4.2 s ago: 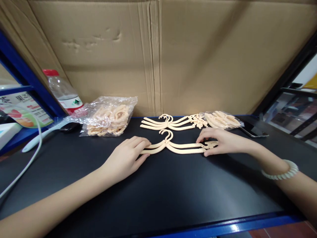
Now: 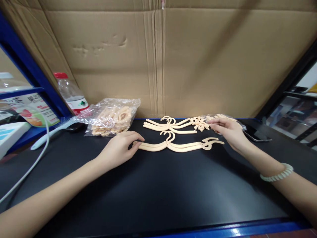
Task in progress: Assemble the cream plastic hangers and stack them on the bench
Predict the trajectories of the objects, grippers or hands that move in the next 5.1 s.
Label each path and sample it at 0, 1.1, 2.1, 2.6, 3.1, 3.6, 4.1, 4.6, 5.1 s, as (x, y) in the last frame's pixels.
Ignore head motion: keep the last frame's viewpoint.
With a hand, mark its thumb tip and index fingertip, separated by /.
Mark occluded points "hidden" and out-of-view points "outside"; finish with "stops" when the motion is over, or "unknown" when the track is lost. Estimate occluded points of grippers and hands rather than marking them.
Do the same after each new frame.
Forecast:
cream plastic hanger: (169, 129) (169, 129) (169, 129) (169, 128) (167, 116) (164, 128) (162, 130) (162, 131) (162, 132)
cream hanger end clip: hidden hidden hidden hidden (208, 113) (198, 119) (208, 129) (204, 134) (203, 136)
left hand: (141, 142)/(143, 142) (141, 142)/(144, 142) (151, 132)/(155, 127) (154, 128)/(154, 129) (151, 121)/(150, 122) (147, 140)/(144, 140) (146, 142)/(149, 136) (146, 144)/(149, 140) (147, 144)/(150, 140)
right hand: (209, 125)/(208, 123) (214, 124)/(212, 123) (205, 127)/(202, 125) (208, 122)/(204, 122) (217, 113)/(216, 113) (206, 121)/(206, 121) (202, 133)/(204, 130) (201, 134)/(204, 139) (199, 137)/(203, 139)

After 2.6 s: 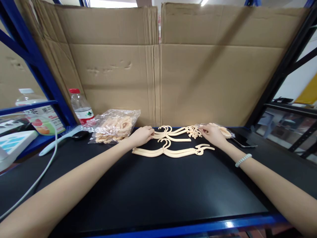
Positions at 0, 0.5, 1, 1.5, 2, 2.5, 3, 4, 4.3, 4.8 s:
cream plastic hanger: (166, 136) (164, 125) (161, 135) (159, 137) (159, 138) (160, 139) (159, 141) (160, 136) (156, 134) (159, 138)
cream hanger end clip: hidden (200, 122) (191, 127) (198, 135) (195, 140) (194, 142) (195, 140) (200, 137) (197, 134) (199, 146)
left hand: (152, 136)/(153, 137) (150, 130)/(149, 130) (146, 145)/(144, 146) (146, 148)/(148, 142) (145, 149)/(148, 146) (146, 149)/(149, 146) (145, 149)/(148, 147) (147, 149)/(150, 147) (147, 148)/(148, 147) (146, 150)/(144, 152)
right hand: (201, 130)/(198, 130) (207, 122)/(207, 122) (197, 129)/(198, 129) (192, 139)/(195, 137) (192, 140)/(195, 144) (191, 143)/(195, 145) (190, 143)/(195, 145) (191, 140)/(196, 142) (194, 135)/(196, 139) (202, 144)/(202, 142)

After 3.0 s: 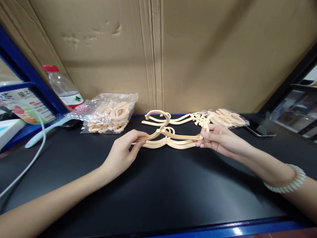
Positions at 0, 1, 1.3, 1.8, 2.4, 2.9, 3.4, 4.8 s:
cream plastic hanger: (161, 131) (161, 125) (157, 122) (160, 127) (166, 145) stops
cream hanger end clip: (206, 130) (213, 126) (209, 122) (208, 137) (212, 147) stops
left hand: (144, 140)/(147, 138) (146, 141)/(149, 139) (146, 139)/(148, 137) (145, 142)/(143, 144) (146, 152)/(146, 155) (147, 152)/(147, 153) (146, 152)/(147, 153) (143, 150)/(149, 147)
right hand: (200, 134)/(205, 135) (201, 130)/(206, 132) (205, 124)/(206, 128) (213, 134)/(212, 131) (216, 144)/(217, 143) stops

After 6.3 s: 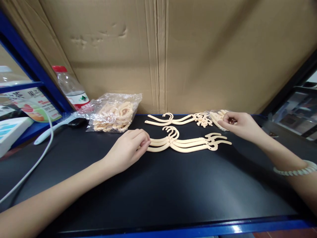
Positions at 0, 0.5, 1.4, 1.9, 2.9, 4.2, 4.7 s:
left hand: (150, 141)/(145, 149) (147, 138)/(144, 140) (141, 138)/(138, 141) (136, 140)/(135, 142) (137, 140)/(138, 144) (139, 135)/(137, 137) (140, 132)/(137, 133)
right hand: (216, 121)/(229, 127) (216, 121)/(227, 126) (217, 121)/(225, 125) (216, 120)/(225, 125) (217, 121)/(225, 125) (216, 121)/(224, 125) (216, 122)/(221, 125)

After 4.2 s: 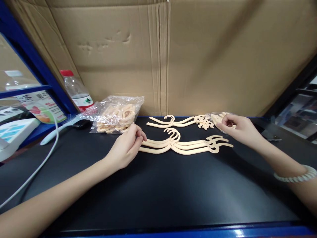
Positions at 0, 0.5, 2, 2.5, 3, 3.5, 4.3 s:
cream plastic hanger: (172, 125) (172, 125) (172, 123) (170, 114) (164, 120) (163, 124) (165, 131)
cream hanger end clip: hidden hidden (202, 117) (211, 107) (204, 114) (214, 122) (209, 126)
left hand: (141, 137)/(139, 139) (142, 134)/(139, 135) (156, 124)/(157, 124) (151, 122)/(151, 123) (146, 137)/(146, 133) (148, 140)/(150, 137) (148, 141)/(152, 138)
right hand: (218, 124)/(226, 128) (217, 124)/(222, 127) (203, 115)/(201, 118) (213, 100)/(212, 103) (206, 124)/(210, 123) (208, 128)/(208, 126) (203, 131)/(207, 134)

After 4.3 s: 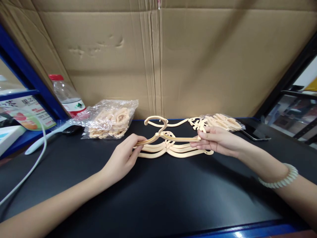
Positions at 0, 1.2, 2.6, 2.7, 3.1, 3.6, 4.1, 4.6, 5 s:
cream plastic hanger: (159, 135) (156, 125) (168, 153) (168, 153) (168, 154) (169, 154) (169, 153) (168, 149) (168, 149)
cream hanger end clip: (202, 129) (207, 124) (216, 155) (216, 155) (215, 153) stops
left hand: (143, 146)/(147, 143) (143, 145)/(145, 138) (147, 163)/(146, 164) (148, 163)/(147, 164) (148, 164)/(150, 163) (152, 166)/(157, 164) (149, 160)/(153, 163) (149, 155)/(153, 157) (148, 155)/(154, 155)
right hand: (197, 134)/(202, 137) (202, 124)/(201, 126) (217, 149)/(219, 147) (217, 150)/(218, 148) (203, 138)/(205, 139) (195, 162)/(188, 149) (195, 158)/(189, 147) (192, 153)/(186, 143) (192, 152)/(187, 142)

